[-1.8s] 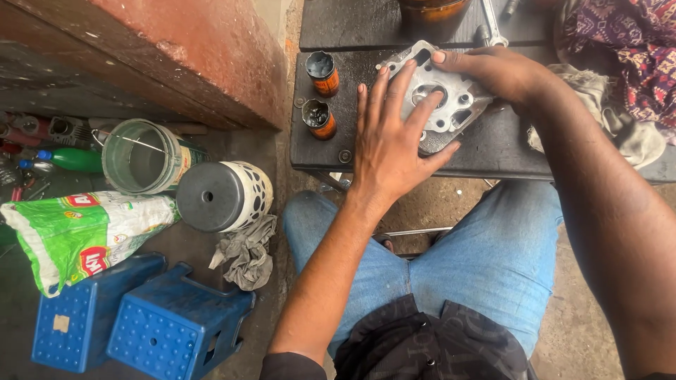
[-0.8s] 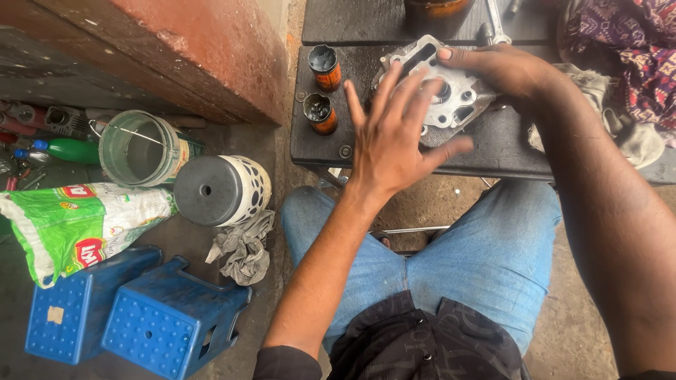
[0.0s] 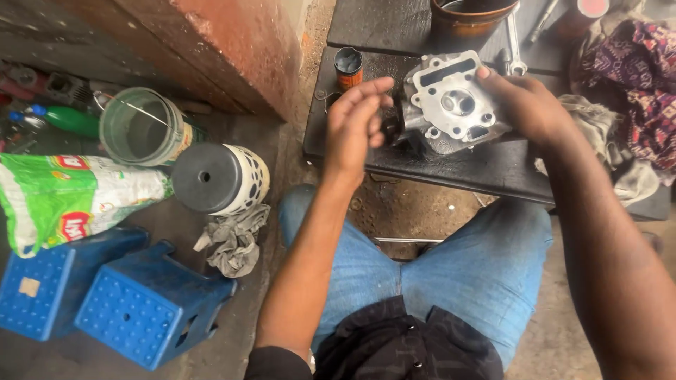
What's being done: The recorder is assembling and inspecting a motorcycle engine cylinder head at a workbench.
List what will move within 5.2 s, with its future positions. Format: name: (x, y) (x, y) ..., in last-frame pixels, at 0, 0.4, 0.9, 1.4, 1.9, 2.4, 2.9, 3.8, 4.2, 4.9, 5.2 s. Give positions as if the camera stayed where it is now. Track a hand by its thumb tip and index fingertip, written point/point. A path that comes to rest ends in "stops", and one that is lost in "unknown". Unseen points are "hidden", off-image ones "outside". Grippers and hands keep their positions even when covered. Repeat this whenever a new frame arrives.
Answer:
left hand: (377, 100)/(387, 84) (427, 106)/(388, 87) (415, 116)/(412, 119) (412, 119)/(401, 116) (407, 119)/(391, 124) (404, 120)/(390, 126) (401, 120)/(384, 125) (402, 122)/(381, 127) (405, 120)/(399, 123) (374, 129)/(367, 125) (378, 144)/(384, 110)
right hand: (481, 77)/(492, 87) (474, 84)/(490, 78) (479, 85)/(493, 74) (474, 114)/(467, 101) (432, 150)/(454, 104) (426, 158)/(450, 104) (427, 156)/(449, 104) (428, 159)/(453, 105) (435, 128)/(463, 90) (532, 77)/(532, 47) (403, 199)/(409, 171)

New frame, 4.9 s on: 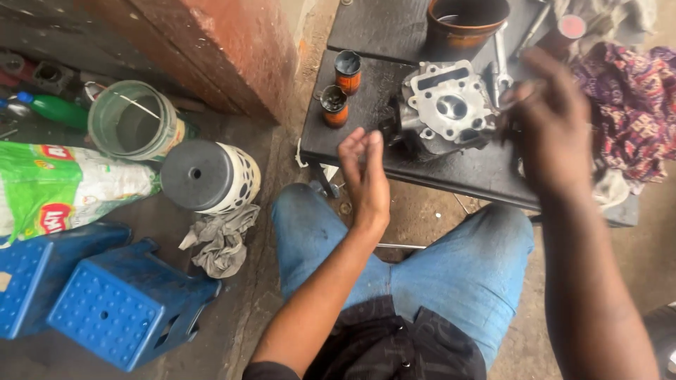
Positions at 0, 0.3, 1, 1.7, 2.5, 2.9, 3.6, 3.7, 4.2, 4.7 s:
thin metal engine valve: hidden (404, 179) (429, 130) (454, 81) (452, 89) (454, 86) stops
small orange paste tin: (348, 71) (348, 71) (348, 71) (385, 71) (387, 78) (362, 86) stops
left hand: (374, 136)/(366, 133) (379, 150)/(385, 118) (336, 82)/(327, 85) (383, 100)/(386, 76) (389, 101)/(384, 86) (367, 97)/(357, 69) (396, 129)/(428, 92) (397, 129)/(429, 95) stops
right hand: (522, 91)/(521, 64) (402, 204)/(408, 177) (449, 83)/(460, 84) (447, 88)/(460, 88) (446, 87)/(459, 88) (452, 86)/(462, 76) (463, 83)/(472, 74) (463, 83)/(472, 77) (459, 87)/(471, 80) (457, 87)/(473, 84)

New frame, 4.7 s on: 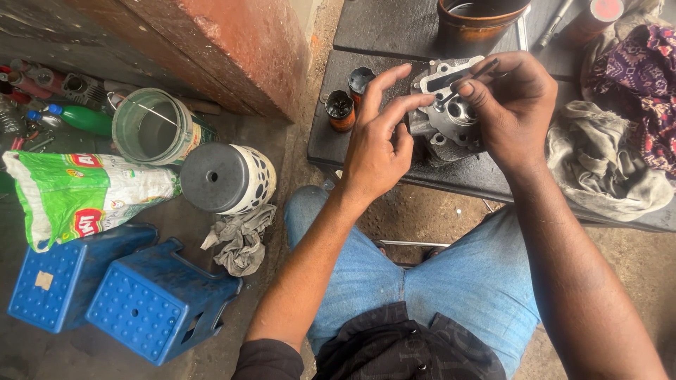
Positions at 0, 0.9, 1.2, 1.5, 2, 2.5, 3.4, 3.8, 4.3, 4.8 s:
thin metal engine valve: (462, 84) (461, 88) (462, 90) (463, 90) (463, 77) hidden hidden (496, 12) (491, 47) (485, 88)
left hand: (398, 129)/(430, 99) (398, 132)/(431, 103) (399, 136)/(432, 107) (407, 132)/(439, 111) (407, 81)/(393, 30) (401, 91)/(401, 41) (399, 96)/(403, 45) (403, 96)/(405, 46) stops
right hand: (461, 84)/(478, 80) (459, 84)/(482, 82) (460, 83)/(484, 81) (461, 80)/(487, 80) (468, 74)/(487, 74) outside outside outside outside (468, 87)/(505, 63)

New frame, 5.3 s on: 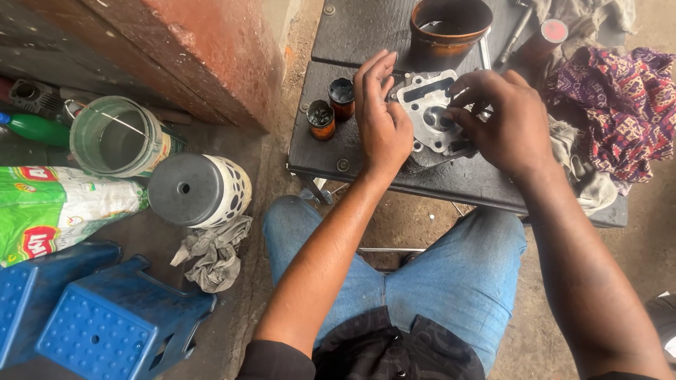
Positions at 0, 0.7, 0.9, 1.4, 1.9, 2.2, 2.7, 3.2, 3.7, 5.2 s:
thin metal engine valve: (448, 109) (438, 120) (439, 119) (442, 117) (437, 117) (437, 115) (439, 117) hidden hidden (445, 129)
left hand: (386, 106)/(392, 57) (389, 105)/(394, 58) (390, 105)/(394, 57) (388, 106)/(391, 57) (389, 104)/(390, 54) (390, 102)/(390, 54) (388, 104)/(390, 55) (433, 98)/(392, 54) (444, 110)/(394, 50) (417, 113)/(398, 48)
right hand: (450, 114)/(462, 90) (447, 119)/(450, 103) (449, 120)/(448, 104) (457, 115)/(459, 95) (451, 123)/(447, 105) (455, 126)/(448, 104) (445, 173)/(448, 116) (443, 147)/(475, 21) (522, 94)/(551, 55) (575, 111)/(592, 129)

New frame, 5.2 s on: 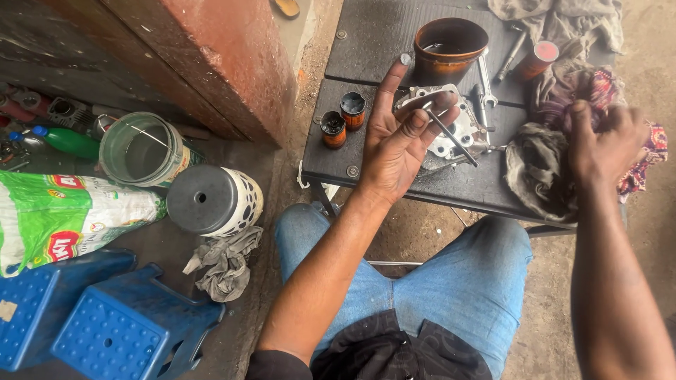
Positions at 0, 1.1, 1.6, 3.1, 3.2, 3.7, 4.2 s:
thin metal engine valve: (449, 134) (471, 99) (479, 102) (490, 111) (490, 111) (492, 114) (494, 118)
left hand: (423, 118)/(404, 62) (420, 155)/(436, 91) (420, 164)/(439, 107) (419, 165)/(453, 122) stops
right hand: (576, 122)/(593, 139) (484, 99)/(501, 78) (488, 100)/(506, 90) (495, 103)/(529, 99) (495, 103)/(531, 99) (495, 102)/(532, 106) (502, 103)/(538, 109)

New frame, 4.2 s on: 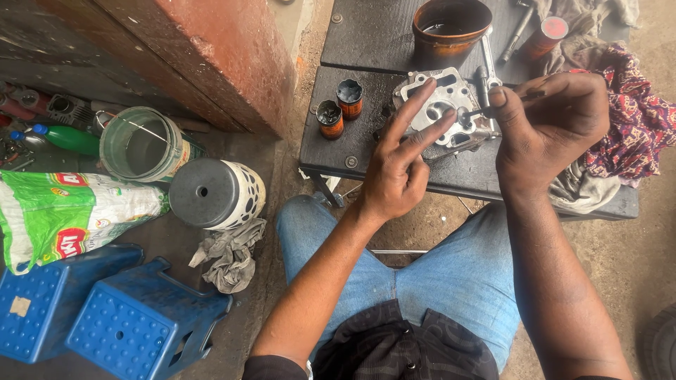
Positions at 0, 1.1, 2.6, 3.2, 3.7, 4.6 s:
thin metal engine valve: (493, 108) (486, 116) (490, 118) (489, 119) (491, 122) (501, 111)
left hand: (416, 155)/(454, 115) (407, 150)/(449, 124) (400, 132)/(446, 126) (402, 142)/(446, 130) (405, 142)/(449, 133) (337, 124)/(354, 92)
right hand: (502, 92)/(540, 97) (494, 110)/(532, 99) (502, 112)/(536, 96) (499, 113)/(533, 100) (499, 114)/(544, 103) (514, 99)/(548, 100)

